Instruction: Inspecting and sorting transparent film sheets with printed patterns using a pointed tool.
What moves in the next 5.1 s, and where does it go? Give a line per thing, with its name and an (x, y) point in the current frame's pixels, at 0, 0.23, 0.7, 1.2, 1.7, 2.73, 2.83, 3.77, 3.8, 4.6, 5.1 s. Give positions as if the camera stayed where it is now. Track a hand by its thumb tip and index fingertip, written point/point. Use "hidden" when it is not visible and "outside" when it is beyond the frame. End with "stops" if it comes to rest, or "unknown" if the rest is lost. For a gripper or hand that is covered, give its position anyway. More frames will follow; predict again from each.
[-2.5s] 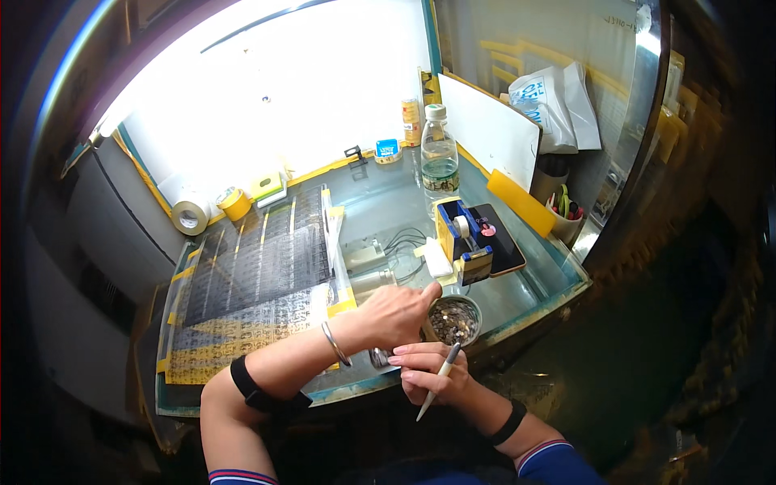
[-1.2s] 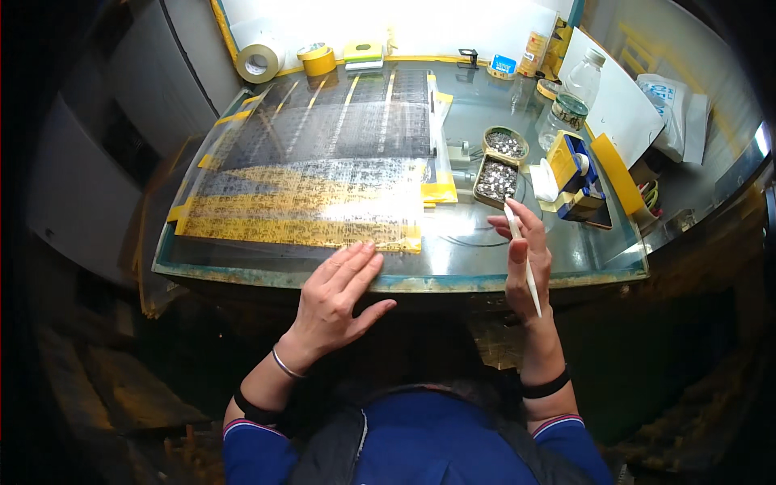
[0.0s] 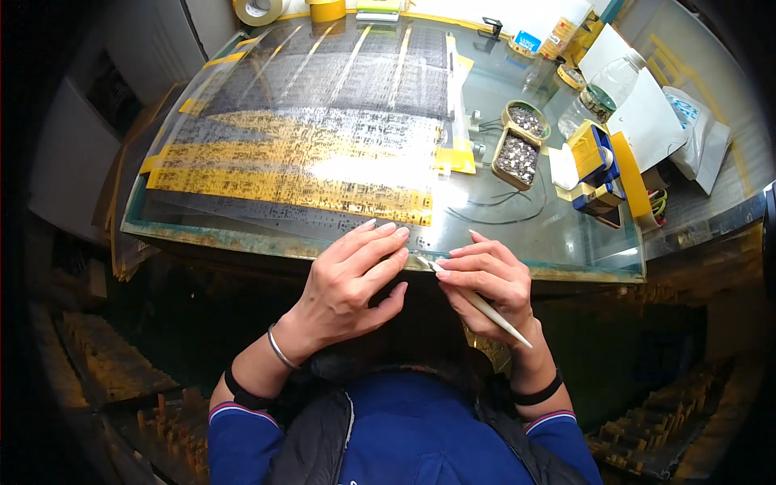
white-handled craft knife: (480, 304) (474, 309) (488, 273) (459, 261) (490, 278) (505, 286) (505, 287) (502, 291) (502, 291) (509, 285) (575, 281)
left hand: (398, 281)/(407, 252) (398, 283)/(406, 258) (407, 272)/(403, 256) (414, 249)/(410, 244) (418, 219)/(422, 224) (442, 252)/(449, 235) (440, 253)/(448, 237) (440, 256)/(445, 248) (439, 256)/(445, 248) (433, 249)/(440, 253) (474, 174)/(468, 184)
right hand: (446, 283)/(442, 275) (443, 285)/(441, 277) (452, 242)/(458, 231) (431, 242)/(436, 232) (441, 238)/(449, 221) (455, 254)/(482, 248) (453, 256)/(481, 250) (451, 263)/(478, 265) (451, 264)/(479, 265) (454, 264)/(485, 262) (552, 245)/(569, 252)

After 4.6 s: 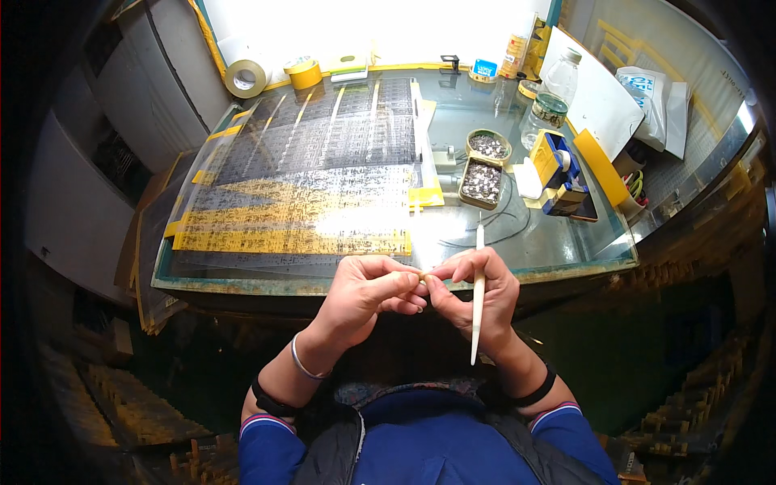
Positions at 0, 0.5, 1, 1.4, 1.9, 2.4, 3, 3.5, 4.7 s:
white-handled craft knife: (479, 291) (552, 278) (601, 310) (598, 313) (601, 314) (617, 320) (620, 321) (619, 313) (507, 253)
left hand: (411, 272)/(419, 275) (435, 205)/(434, 215) (470, 177)/(475, 171) (468, 180)/(475, 176) (464, 178)/(472, 175) (486, 186)/(493, 179) (467, 171)/(474, 166) (471, 161)/(469, 158) (389, 302)/(376, 248)
right hand: (429, 282)/(454, 275) (522, 251)/(540, 253) (585, 278)/(595, 287) (586, 282)/(593, 290) (594, 282)/(600, 291) (609, 290)/(611, 297) (621, 294)/(623, 303) (620, 282)/(621, 284) (471, 236)/(471, 224)

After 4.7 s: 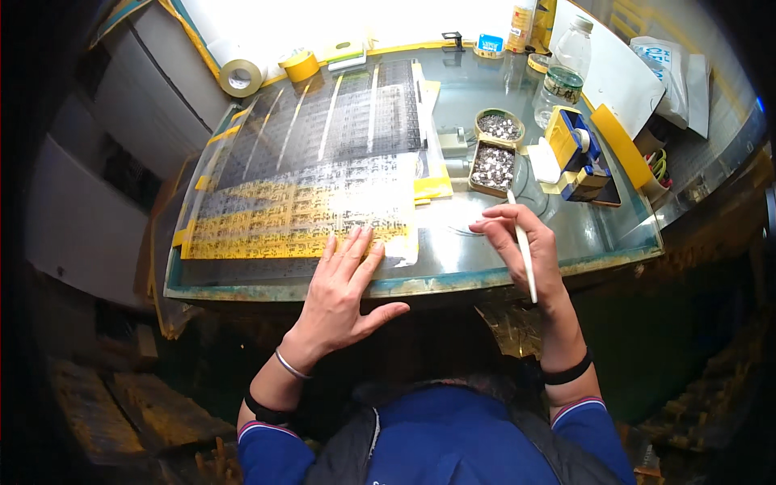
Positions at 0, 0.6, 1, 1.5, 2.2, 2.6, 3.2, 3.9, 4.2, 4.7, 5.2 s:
white-handled craft knife: (524, 246) (480, 308) (476, 309) (474, 315) (472, 320) (457, 329) (515, 271) (465, 276) (464, 274) (493, 265) (493, 288)
left hand: (398, 302)/(381, 246) (406, 309)/(399, 276) (414, 307)/(405, 273) (420, 306)/(411, 270) (423, 305)/(417, 266) (421, 302)/(417, 272) (425, 290)/(414, 273) (425, 263)/(420, 256) (422, 255)/(416, 250) (415, 240)/(417, 244) (421, 261)/(425, 260)
right hand: (483, 229)/(483, 215) (448, 294)/(442, 283) (446, 294)/(442, 287) (446, 292)/(443, 286) (447, 293)/(443, 287) (437, 297)/(436, 291) (481, 246)/(488, 235) (441, 260)/(441, 250) (440, 259)/(440, 249) (444, 252)/(448, 234) (440, 269)/(451, 254)

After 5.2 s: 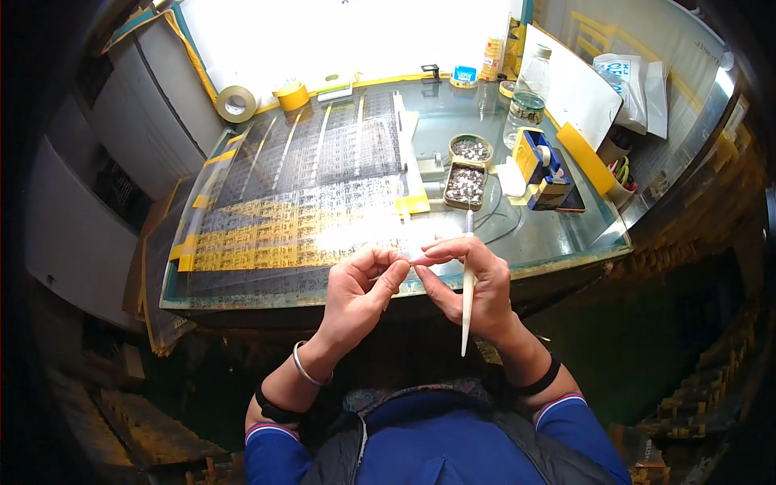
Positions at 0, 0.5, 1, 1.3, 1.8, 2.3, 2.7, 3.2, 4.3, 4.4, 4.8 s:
white-handled craft knife: (468, 284) (471, 282) (474, 285) (473, 288) (469, 291) (472, 290) (477, 276) (478, 278) (517, 254) stops
left hand: (405, 264)/(408, 264) (406, 269)/(409, 268) (410, 276)/(415, 261) (412, 281)/(418, 264) (409, 281)/(415, 272) (409, 281)/(417, 278) (401, 271)/(412, 277) (416, 271)/(425, 267) (452, 179)/(448, 175) (456, 174)/(457, 168) (447, 174)/(451, 168)
right hand: (421, 271)/(430, 255) (422, 272)/(435, 252) (424, 273)/(442, 259) (423, 277)/(441, 262) (421, 280)/(439, 272) (420, 285)/(441, 273) (428, 273)/(446, 262) (432, 269)/(449, 262) (485, 238)/(500, 234) stops

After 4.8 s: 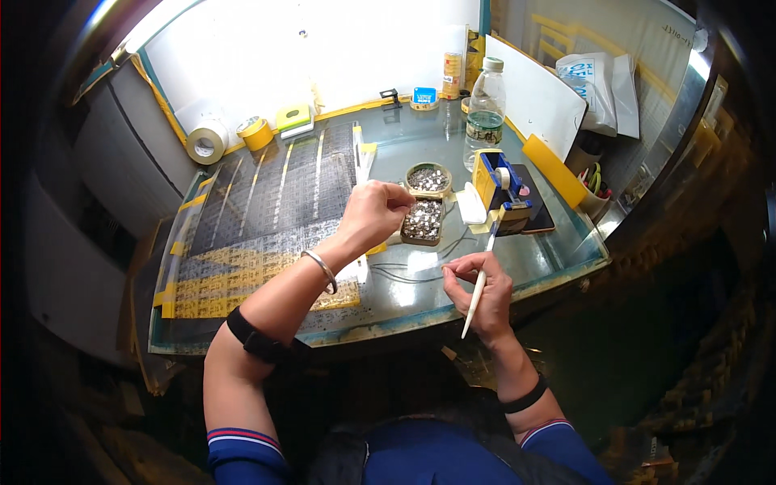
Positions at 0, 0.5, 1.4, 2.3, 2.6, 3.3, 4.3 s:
white-handled craft knife: (480, 283) (506, 298) (605, 320) (443, 287) (426, 289) (425, 341) (405, 361)
transparent printed film sheet: (269, 233) (272, 235) (259, 245) (277, 304) (287, 241) (273, 254) (269, 249)
left hand: (404, 209)/(409, 201) (359, 347)/(368, 314) (320, 318)/(326, 293) (279, 424)/(295, 421) (215, 348)/(222, 336) (357, 356)/(352, 326) (359, 346)/(358, 329)
right hand: (445, 271)/(459, 268) (478, 273)/(493, 274) (601, 287)/(604, 289) (407, 269)/(404, 256) (392, 282)/(395, 252) (397, 329)/(390, 319) (385, 341)/(377, 334)

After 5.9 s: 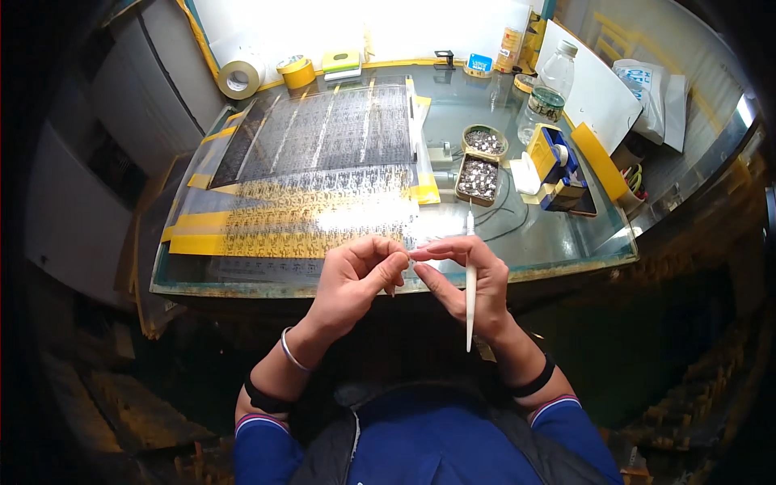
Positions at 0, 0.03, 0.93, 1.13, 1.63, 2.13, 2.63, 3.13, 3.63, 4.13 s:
white-handled craft knife: (470, 284) (470, 284) (474, 288) (473, 292) (469, 296) (468, 300) (469, 303) (478, 293) (479, 293) (473, 301)
left hand: (401, 257)/(406, 260) (401, 258)/(407, 260) (410, 278)/(412, 263) (409, 278)/(414, 263) (410, 283)/(414, 270) (411, 283)/(415, 274) (408, 284)/(416, 278) (401, 277)/(414, 280) (407, 277)/(419, 279) (404, 279)/(416, 289)
right hand: (416, 268)/(426, 247) (417, 269)/(427, 247) (423, 273)/(444, 259) (421, 277)/(442, 265) (420, 281)/(440, 272) (417, 284)/(441, 279) (417, 288)/(443, 286) (424, 285)/(447, 273) (428, 283)/(450, 271) (423, 290)/(443, 284)

